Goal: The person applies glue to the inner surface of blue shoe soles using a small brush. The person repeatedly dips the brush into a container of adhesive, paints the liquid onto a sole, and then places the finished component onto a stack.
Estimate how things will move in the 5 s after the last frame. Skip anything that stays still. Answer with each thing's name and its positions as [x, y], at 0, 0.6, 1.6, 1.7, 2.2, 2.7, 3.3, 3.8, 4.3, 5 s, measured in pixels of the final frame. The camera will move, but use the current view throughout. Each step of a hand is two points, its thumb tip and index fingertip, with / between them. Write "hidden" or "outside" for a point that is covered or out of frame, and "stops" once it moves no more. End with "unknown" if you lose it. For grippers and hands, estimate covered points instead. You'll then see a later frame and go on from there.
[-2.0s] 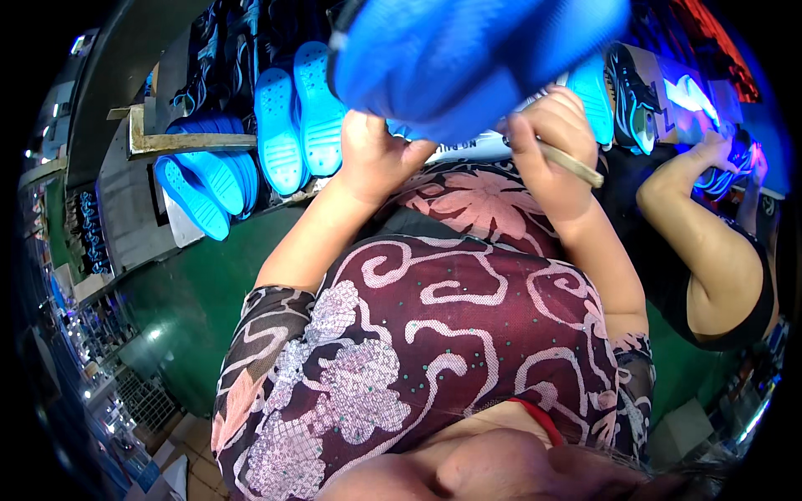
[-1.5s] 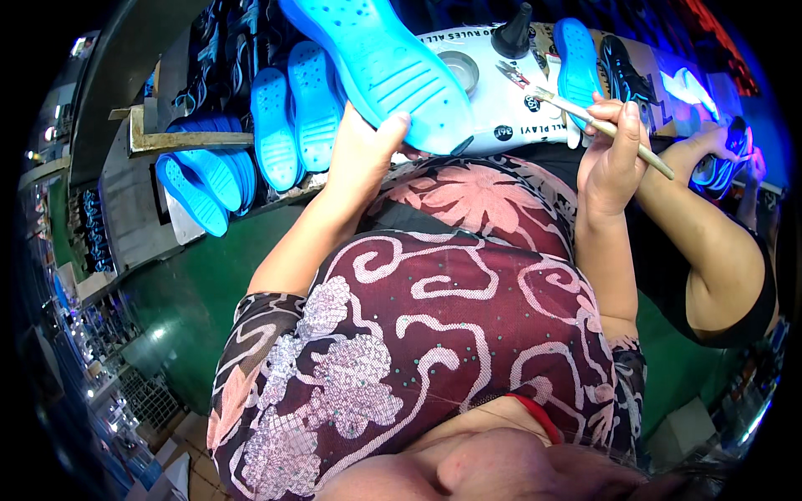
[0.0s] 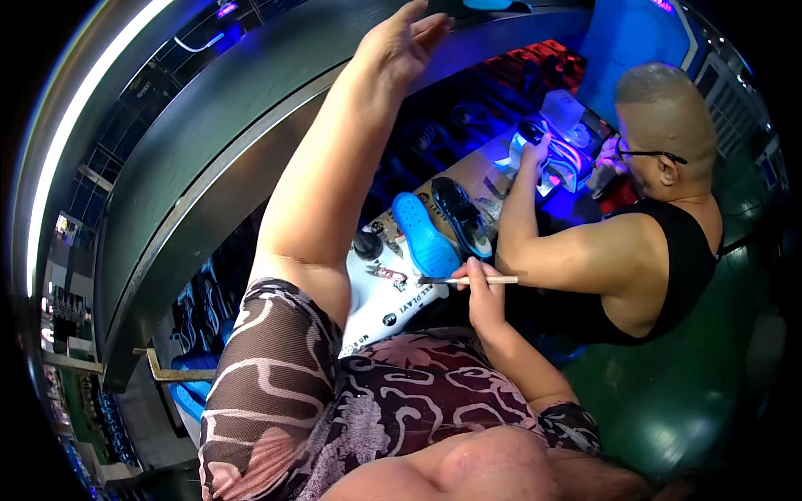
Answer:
wooden-handled glue brush: [469, 281] [430, 290] [417, 293] [414, 290] [369, 328] [374, 327] [374, 331] [374, 333] [375, 331] [416, 310]
stack of blue shoe soles: [277, 341] [277, 341] [259, 343] [237, 338] [238, 323] [246, 324] [252, 330] [253, 342] [251, 346] [224, 335]
left hand: [423, 0]/[440, 14] [255, 352]/[238, 337] [279, 365]/[285, 358] [282, 357]/[281, 344] [314, 340]/[295, 324] [319, 341]/[303, 326] [323, 345]/[306, 327] [325, 341]/[310, 324] [325, 341]/[308, 323] [302, 336]/[286, 308]
right hand: [473, 259]/[457, 278] [426, 275]/[416, 290] [411, 272]/[407, 289] [407, 267]/[401, 287] [348, 327]/[357, 329] [350, 322]/[365, 326] [351, 333]/[364, 329] [351, 332]/[366, 333] [356, 327]/[366, 332] [402, 293]/[402, 307]

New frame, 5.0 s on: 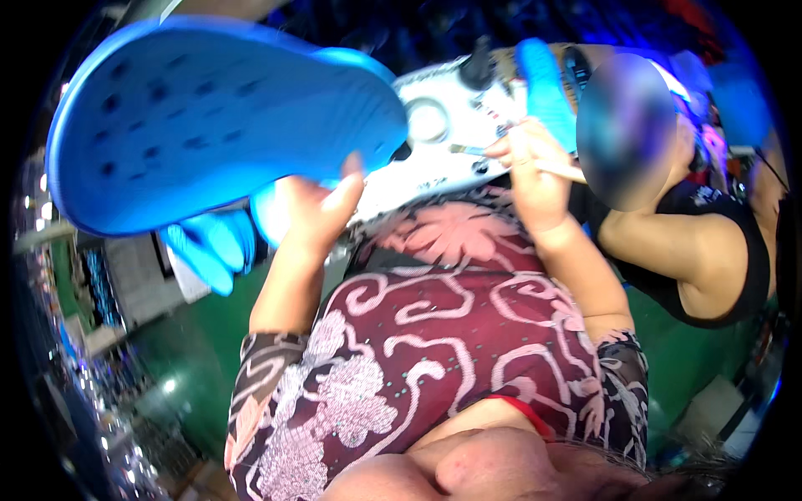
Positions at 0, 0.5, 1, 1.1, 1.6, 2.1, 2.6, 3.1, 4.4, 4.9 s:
wooden-handled glue brush: [520, 162] [562, 178] [549, 173] [533, 171] [490, 153] [501, 142] [424, 121] [436, 113] [418, 167] [415, 174]
stack of blue shoe soles: [267, 213] [267, 213] [267, 213] [267, 213] [267, 213] [221, 201] [227, 183] [204, 176] [279, 130] [283, 136]
right hand: [512, 134]/[499, 151] [564, 151]/[544, 166] [548, 149]/[527, 162] [531, 147]/[511, 163] [478, 132]/[465, 152] [501, 116]/[487, 136] [406, 119]/[409, 116] [418, 100]/[418, 113] [388, 151]/[399, 162] [384, 164]/[398, 168]

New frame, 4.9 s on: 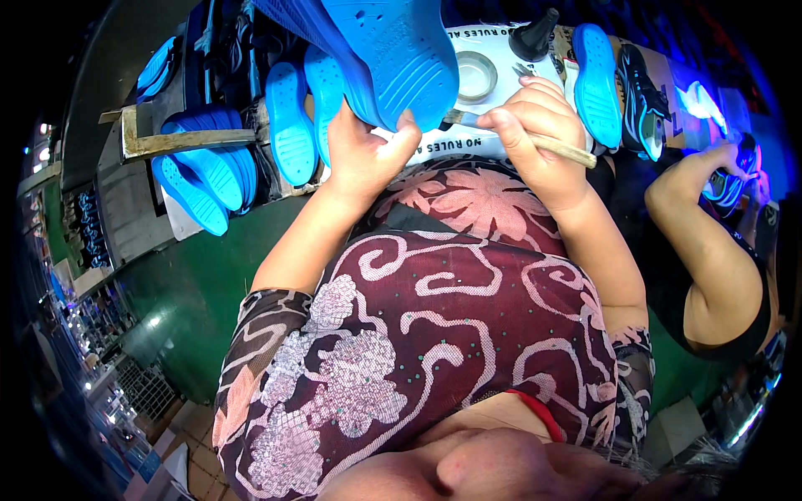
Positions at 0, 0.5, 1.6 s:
wooden-handled glue brush: [520, 137] [523, 136] [569, 150]
stack of blue shoe soles: [382, 50] [368, 53] outside
left hand: [408, 114]/[393, 77] [411, 113]/[395, 84] [373, 94]/[359, 59]
right hand: [490, 116]/[498, 124] [493, 112]/[493, 125] [550, 120]/[540, 132]

